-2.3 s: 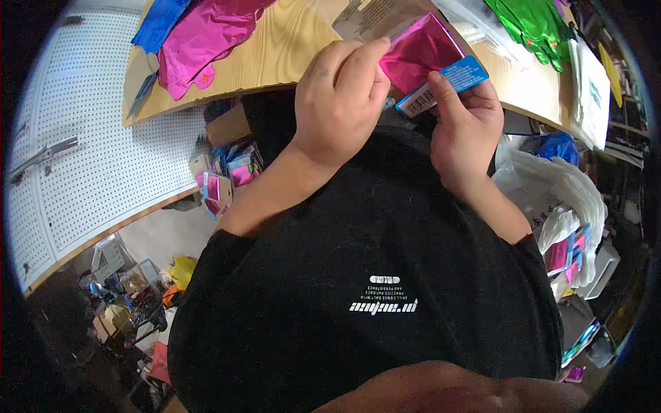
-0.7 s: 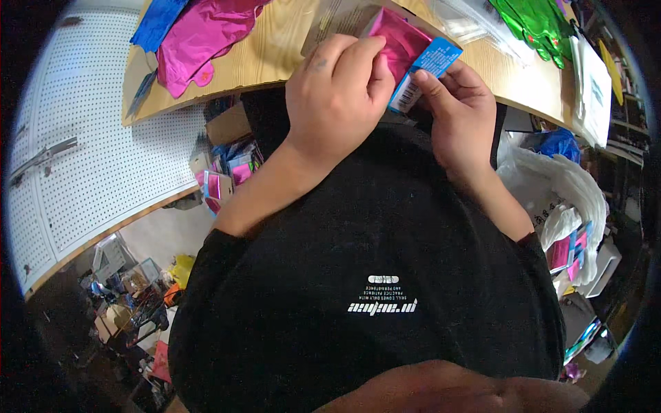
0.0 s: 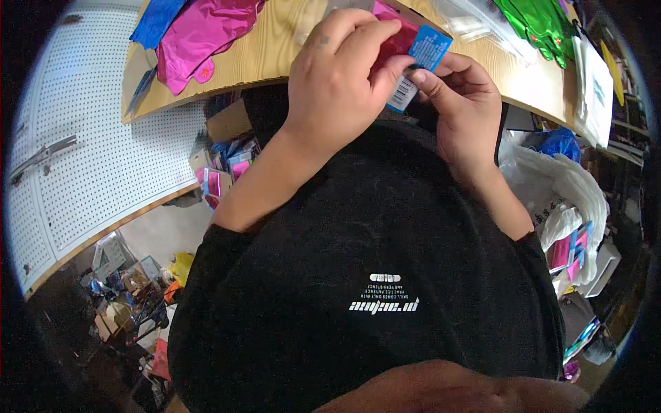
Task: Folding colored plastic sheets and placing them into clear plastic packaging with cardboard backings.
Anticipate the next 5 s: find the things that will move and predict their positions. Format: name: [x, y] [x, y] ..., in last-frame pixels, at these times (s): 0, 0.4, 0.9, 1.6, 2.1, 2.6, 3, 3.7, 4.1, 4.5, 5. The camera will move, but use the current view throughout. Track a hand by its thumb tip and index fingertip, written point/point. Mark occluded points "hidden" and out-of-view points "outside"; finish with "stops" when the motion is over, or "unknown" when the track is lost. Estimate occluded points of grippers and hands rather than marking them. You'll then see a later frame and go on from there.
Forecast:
clear package with cardboard backing and folded pink sheets: [399, 39] [406, 48] [417, 41] [423, 33] [418, 32] [395, 24] [397, 23] [406, 17] [393, 26] [393, 41] [391, 53]
left hand: [397, 55]/[394, 27] [398, 73]/[406, 33] [406, 43]/[407, 28] [413, 36]/[409, 29] [411, 46]/[403, 38] [389, 54]/[388, 45] [392, 70]/[394, 57] [408, 85]/[410, 74] [343, 21]/[336, 7] [296, 14]/[308, 5] [341, 9]/[342, 13]
right hand: [417, 70]/[424, 57] [426, 71]/[436, 59] [422, 71]/[435, 60] [430, 59]/[439, 60] [428, 55]/[433, 52] [411, 69]/[419, 50] [422, 63]/[431, 35] [439, 56]/[440, 53] [434, 67]/[434, 64] [432, 80]/[437, 77] [430, 87]/[436, 83]

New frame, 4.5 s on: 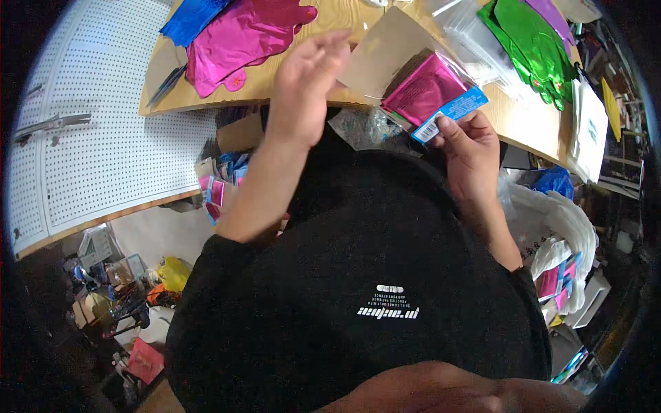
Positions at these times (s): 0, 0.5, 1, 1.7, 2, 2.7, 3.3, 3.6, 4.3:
clear package with cardboard backing and folded pink sheets: [415, 81] [413, 91] [409, 94] [409, 98] [415, 94] [414, 95] [417, 92] [413, 94] [409, 97]
left hand: [340, 44]/[349, 36] [377, 46]/[377, 49] [379, 58]/[374, 56] [370, 62]/[368, 60] [368, 53]/[373, 54] [360, 65]/[364, 65] [362, 71]/[366, 73] [358, 61]/[362, 63] [360, 61]/[362, 63]

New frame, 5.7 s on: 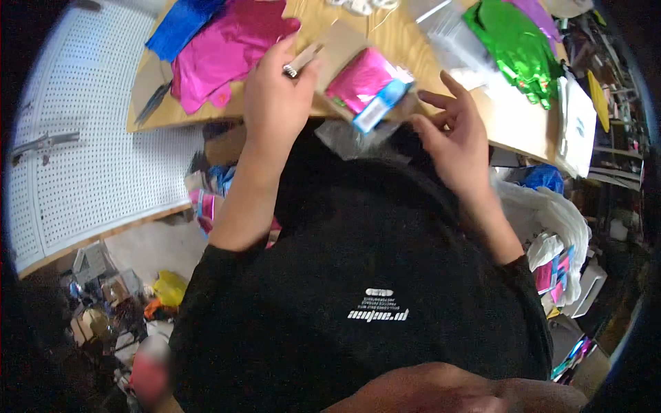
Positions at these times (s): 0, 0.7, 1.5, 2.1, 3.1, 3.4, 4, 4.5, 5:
clear package with cardboard backing and folded pink sheets: [357, 76] [351, 59] [346, 59] [351, 61] [351, 63] [357, 68] [372, 115] [376, 172] [379, 222]
left hand: [316, 61]/[298, 45] [371, 103]/[368, 78] [365, 92]/[361, 87] [367, 94]/[364, 88] [366, 95]/[363, 91] [369, 101]/[366, 96] [384, 117]/[372, 83] [364, 145]/[359, 132] [397, 192]/[399, 196]
right hand: [419, 119]/[442, 76] outside [453, 53]/[457, 44] [401, 87]/[400, 79] [418, 94]/[418, 80] [415, 99]/[414, 72] [413, 128]/[416, 99] [421, 165]/[422, 136] [403, 187]/[396, 160]

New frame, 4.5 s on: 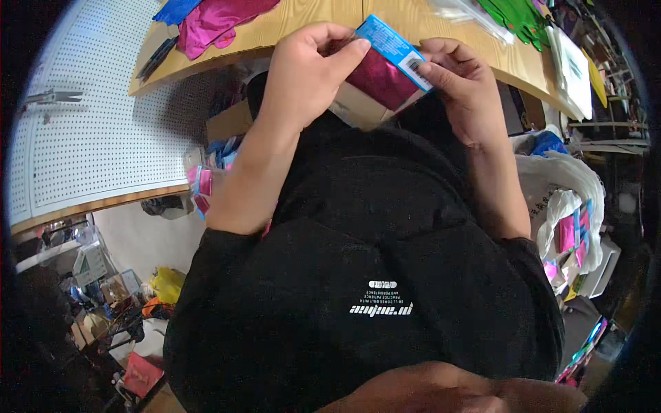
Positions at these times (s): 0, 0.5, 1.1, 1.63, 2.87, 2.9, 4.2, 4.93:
clear package with cardboard backing and folded pink sheets: [380, 78] [389, 103] [388, 107] [386, 110] [407, 110] [409, 109] [388, 118] [208, 92]
left hand: [365, 46]/[360, 41] [403, 47]/[404, 35] [394, 62]/[391, 52] [379, 51]/[372, 47] [358, 105]/[344, 93] [357, 101]/[344, 88] [364, 81]/[372, 71] [189, 103]/[194, 102]
right hand: [425, 67]/[421, 44] [409, 67]/[398, 47] [400, 91]/[392, 65] [393, 89]/[384, 65] [440, 73]/[434, 61] [441, 74]/[437, 62] [412, 77]/[410, 70] [365, 88]/[365, 79]

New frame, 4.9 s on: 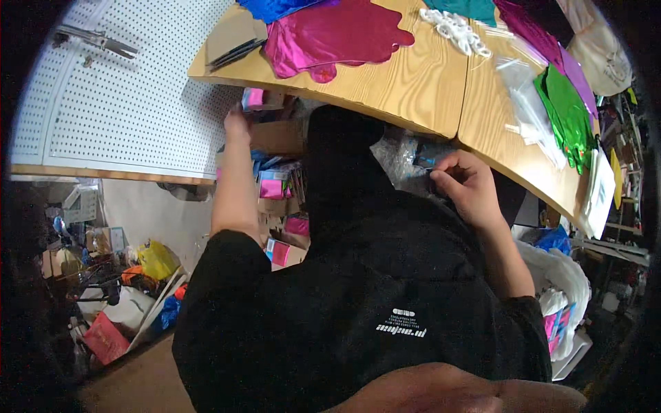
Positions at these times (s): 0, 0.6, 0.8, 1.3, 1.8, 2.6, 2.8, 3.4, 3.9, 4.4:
pink foil sheet: [333, 33] [333, 33] [334, 25] [352, 31] [334, 28] outside outside [454, 76] [428, 68] [428, 68]
dark blue foil sheet: [274, 7] [274, 7] [274, 7] [274, 7] [274, 7] [274, 7] [274, 7] [274, 7] [274, 7] outside
left hand: [240, 104]/[245, 104] [360, 65]/[365, 42] [356, 62]/[360, 47] [357, 31]/[347, 18] outside unknown
right hand: [437, 177]/[439, 169] [407, 79]/[410, 70] [406, 79]/[409, 70] [397, 52]/[394, 29] [388, 73]/[395, 41] [388, 72]/[397, 40] [428, 78]/[436, 44] [471, 157]/[477, 117] [409, 94]/[404, 50] [366, 57]/[366, 33]

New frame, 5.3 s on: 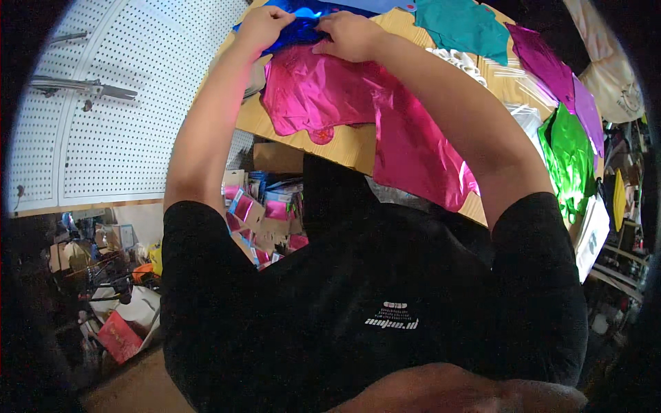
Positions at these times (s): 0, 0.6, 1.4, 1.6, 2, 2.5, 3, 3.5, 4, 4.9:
dark blue foil sheet: [297, 21] [299, 21] [195, 16] [173, 9] [312, 44] [439, 128] [432, 140] [426, 144] stops
pale blue plastic sheet: [372, 4] [372, 4] [372, 4] [372, 4] [372, 4] [372, 4] [372, 4] outside outside outside
left hand: [294, 18]/[284, 22] [299, 34]/[294, 30] outside outside [298, 44]/[295, 30] [433, 192]/[438, 174] [414, 76]/[415, 55] [380, 6]/[373, 2] outside outside
right hand: [317, 50]/[321, 31] [314, 52]/[325, 30] [305, 55]/[311, 29] [309, 53]/[314, 22] outside [476, 161]/[500, 131] [482, 168]/[517, 137] [444, 94]/[454, 70] [398, 24]/[402, 2] [390, 21]/[399, 2]

